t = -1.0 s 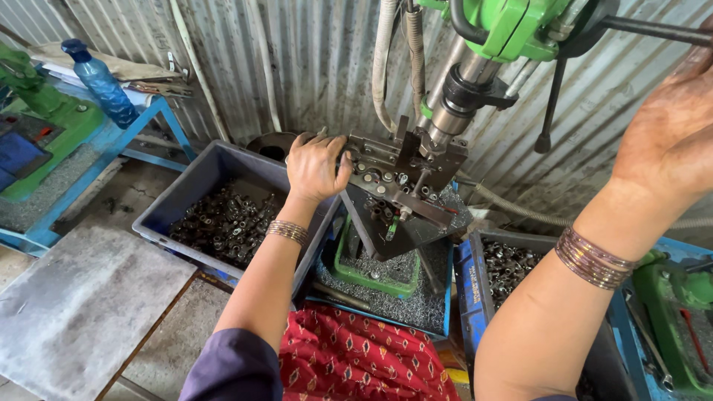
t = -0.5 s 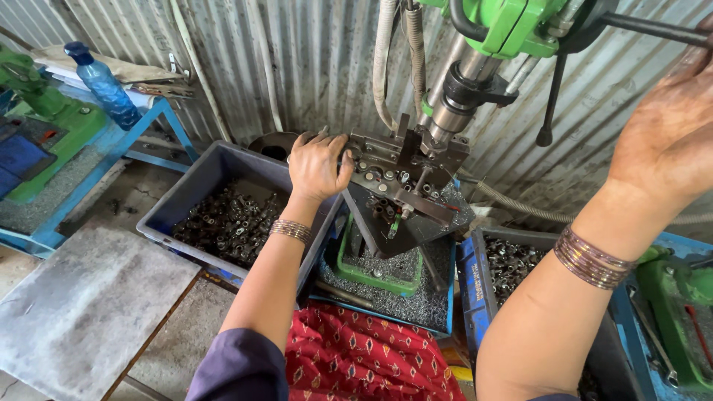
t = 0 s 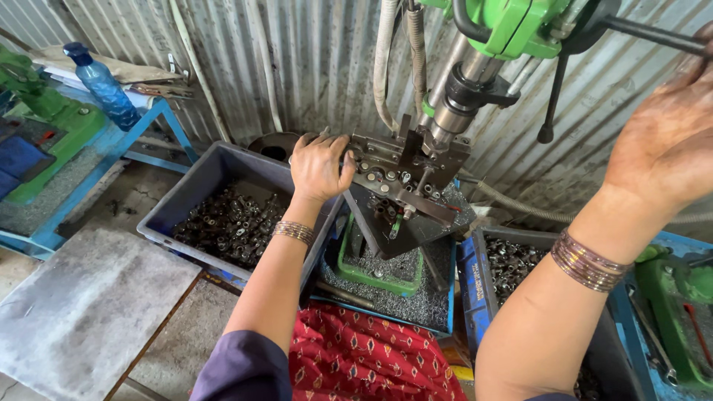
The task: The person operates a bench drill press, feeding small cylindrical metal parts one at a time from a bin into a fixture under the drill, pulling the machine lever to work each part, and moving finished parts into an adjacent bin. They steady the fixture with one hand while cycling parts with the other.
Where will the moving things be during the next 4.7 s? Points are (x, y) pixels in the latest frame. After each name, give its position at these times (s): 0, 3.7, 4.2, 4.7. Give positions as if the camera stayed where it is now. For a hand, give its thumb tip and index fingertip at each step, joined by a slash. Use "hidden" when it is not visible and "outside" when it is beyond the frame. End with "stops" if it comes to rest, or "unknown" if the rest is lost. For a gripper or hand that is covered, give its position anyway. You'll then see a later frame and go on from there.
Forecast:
black spoked drill press feed handle: (624, 26) hidden hidden (606, 17)
flat steel clamp lever: (328, 166) (336, 213) (336, 213) (339, 165)
left hand: (349, 153)/(345, 139) (429, 171)/(405, 171) (438, 221)/(441, 204) (374, 153)/(361, 128)

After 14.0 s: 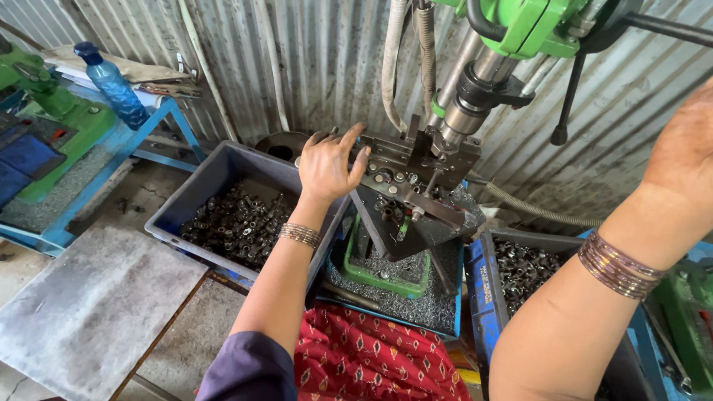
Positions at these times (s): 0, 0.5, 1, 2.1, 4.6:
flat steel clamp lever: (336, 167) (337, 169) (336, 170) (333, 219) (333, 219)
left hand: (367, 148)/(360, 122) (367, 151)/(359, 124) (366, 150)/(358, 123) (414, 158)/(445, 154) (435, 183)/(420, 174)

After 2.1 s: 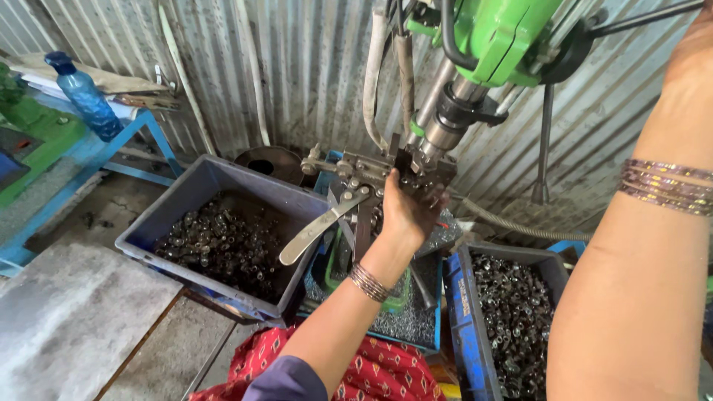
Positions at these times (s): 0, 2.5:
left hand: (396, 170)/(425, 167) (415, 194)/(402, 185)

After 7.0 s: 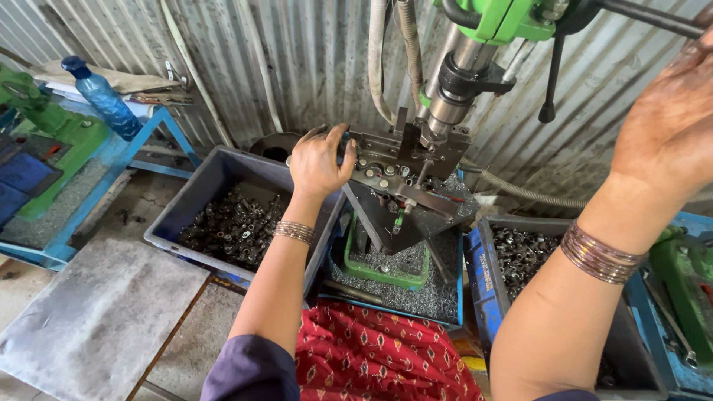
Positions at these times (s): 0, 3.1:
black spoked drill press feed handle: (613, 7) outside
flat steel clamp lever: (328, 165) (326, 213)
left hand: (352, 141)/(344, 125) (428, 170)/(409, 161)

